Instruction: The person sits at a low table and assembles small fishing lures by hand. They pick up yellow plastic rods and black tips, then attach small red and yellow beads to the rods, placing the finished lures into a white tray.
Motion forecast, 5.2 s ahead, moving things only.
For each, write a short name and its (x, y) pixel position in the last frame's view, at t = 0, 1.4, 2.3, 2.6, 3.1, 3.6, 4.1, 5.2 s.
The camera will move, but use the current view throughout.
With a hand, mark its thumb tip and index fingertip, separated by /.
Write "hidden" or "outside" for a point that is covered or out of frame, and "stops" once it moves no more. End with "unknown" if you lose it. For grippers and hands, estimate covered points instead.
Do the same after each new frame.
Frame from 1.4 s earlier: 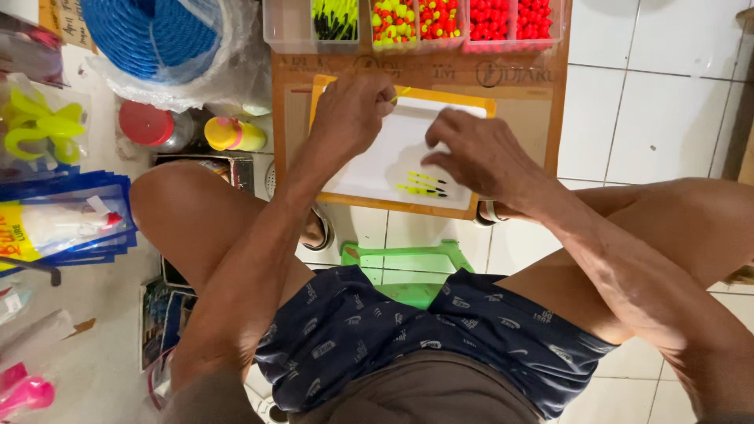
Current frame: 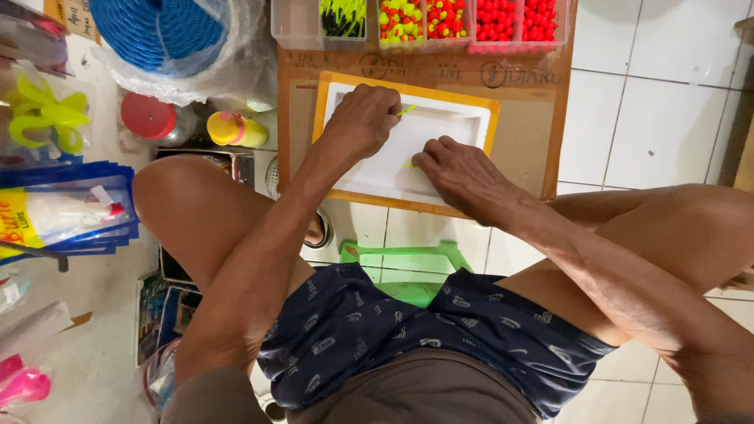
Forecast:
yellow lure rod with black tip: (404, 111) (432, 92) (441, 97) (425, 86) (420, 88) (439, 103) (407, 86) (415, 97)
yellow lure rod with black tip: (411, 166) (460, 108) (458, 91) (401, 160) stops
yellow lure rod with black tip: (441, 163) (441, 163) (441, 163) (441, 163) (435, 167) (452, 98) (413, 82) hidden
yellow lure rod with black tip: (438, 182) (438, 182) (438, 182) (438, 182) (438, 182) (438, 182) (428, 187) (407, 131)
left hand: (392, 119)/(393, 126) (436, 109)/(434, 111) (451, 112)/(430, 117) (432, 102)/(433, 87) (415, 102)/(416, 101) (442, 119)/(446, 103) (415, 102)/(416, 101) (417, 109)/(419, 109)
right hand: (436, 174)/(423, 165) (454, 93)/(463, 88) (448, 101)/(457, 106) (432, 166)/(444, 137) (466, 160)/(455, 167) (446, 119)/(447, 115) (448, 171)/(460, 181) (428, 132)/(426, 130)

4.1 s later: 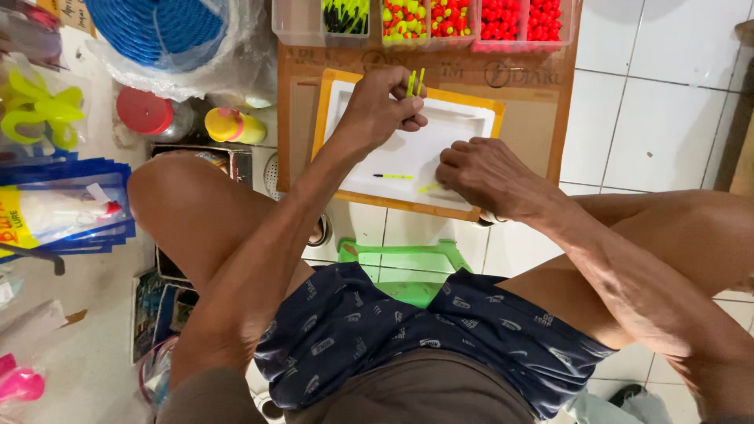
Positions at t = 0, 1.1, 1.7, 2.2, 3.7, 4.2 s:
yellow lure rod with black tip: (411, 85) (419, 96) (428, 88) (407, 68) (428, 82) (362, 11)
yellow lure rod with black tip: (395, 177) (395, 177) (395, 177) (395, 177) (448, 73) hidden
yellow lure rod with black tip: (431, 187) (412, 131) (440, 95) hidden hidden hidden
left hand: (419, 101)/(421, 100) (421, 108)/(422, 108) (430, 104)/(446, 83) (414, 79)/(422, 69) (439, 79)/(441, 66) (379, 13)/outside
right hand: (451, 171)/(463, 181) (432, 131)/(430, 129) (432, 111)/(454, 100) (419, 137)/(421, 134) (454, 92)/(443, 97) (473, 67)/(482, 71)

